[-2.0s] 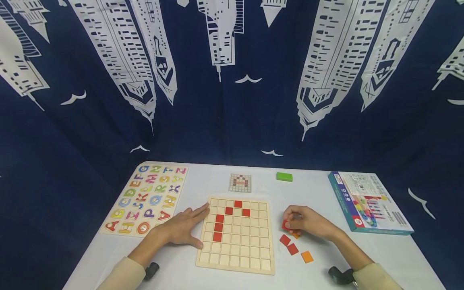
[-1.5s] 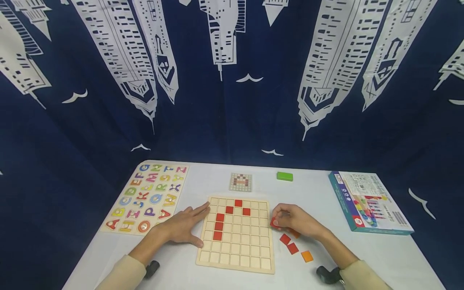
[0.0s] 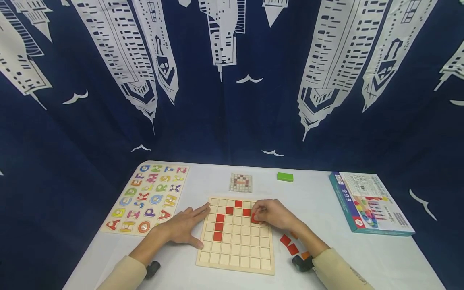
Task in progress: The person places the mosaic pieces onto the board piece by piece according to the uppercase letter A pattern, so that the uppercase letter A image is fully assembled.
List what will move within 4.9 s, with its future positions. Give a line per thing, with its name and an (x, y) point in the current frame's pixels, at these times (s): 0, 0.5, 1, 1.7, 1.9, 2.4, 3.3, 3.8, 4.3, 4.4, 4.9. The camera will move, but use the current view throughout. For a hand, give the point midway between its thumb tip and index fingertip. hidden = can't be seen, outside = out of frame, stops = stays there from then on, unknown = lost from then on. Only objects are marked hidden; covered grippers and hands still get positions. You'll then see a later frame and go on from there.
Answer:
right hand: (259, 217) (260, 218) (258, 219) (259, 219) (258, 219) (259, 219) (286, 231) (288, 240) (288, 238) (288, 237) (287, 234)

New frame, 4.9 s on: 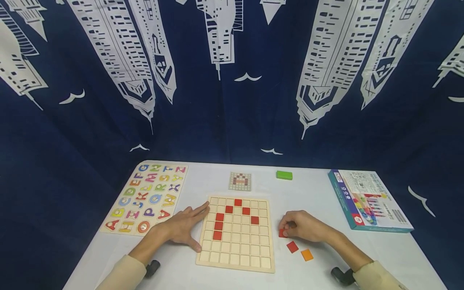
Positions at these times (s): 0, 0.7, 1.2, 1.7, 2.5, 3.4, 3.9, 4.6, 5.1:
red square tile: (282, 233) (274, 230) (264, 230) (256, 229) stops
right hand: (287, 233) (276, 228) (266, 226) (259, 225) (259, 226) (258, 226) (261, 226) (284, 236) (295, 247)

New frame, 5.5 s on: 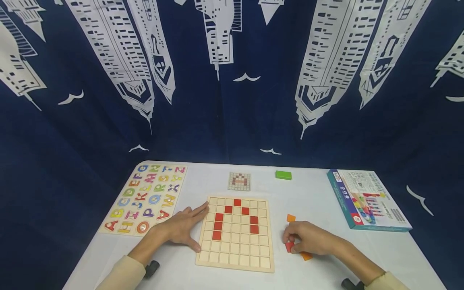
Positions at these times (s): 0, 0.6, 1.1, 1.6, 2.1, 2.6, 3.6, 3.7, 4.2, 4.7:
red square tile: (289, 246) (288, 245) (287, 246) (283, 246) (274, 244) (264, 241) (254, 239) stops
right hand: (292, 249) (290, 246) (290, 245) (286, 244) (277, 241) (267, 238) (259, 236) stops

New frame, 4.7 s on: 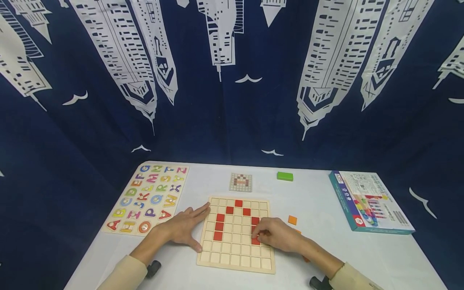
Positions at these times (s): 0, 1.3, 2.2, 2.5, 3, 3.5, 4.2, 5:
orange square tile: (292, 220) (292, 220) (292, 217) (291, 217) (279, 219) (259, 221) (236, 227) (227, 228)
right hand: (262, 238) (286, 223) (294, 218) (293, 217) (284, 217) (263, 219) (240, 224) (232, 224)

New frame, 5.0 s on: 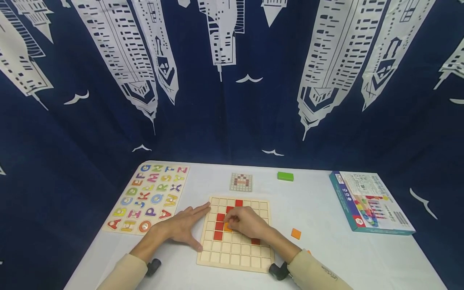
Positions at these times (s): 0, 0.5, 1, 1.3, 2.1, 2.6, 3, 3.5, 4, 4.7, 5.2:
orange square tile: (296, 234) (296, 234) (296, 234) (296, 234) (296, 234) (296, 234) (295, 233) (294, 229) (293, 228) (282, 231) (265, 227)
right hand: (232, 224) (231, 224) (232, 225) (232, 225) (260, 218) (291, 224) (298, 232) (297, 229) (297, 226) (286, 228) (270, 225)

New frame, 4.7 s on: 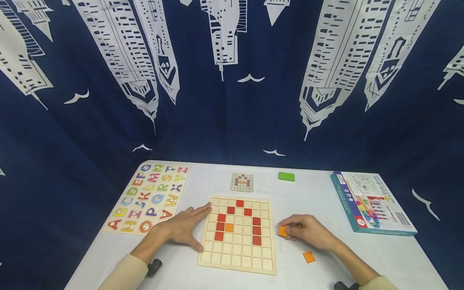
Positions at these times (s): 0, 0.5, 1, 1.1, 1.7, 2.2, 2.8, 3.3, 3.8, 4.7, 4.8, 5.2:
orange square tile: (283, 232) (267, 228) (254, 225) (250, 222) (241, 224) (238, 229) stops
right hand: (288, 228) (271, 226) (258, 222) (256, 220) (245, 220) (243, 224) (243, 226) (243, 226) (246, 226) (305, 236) (310, 242) (312, 253)

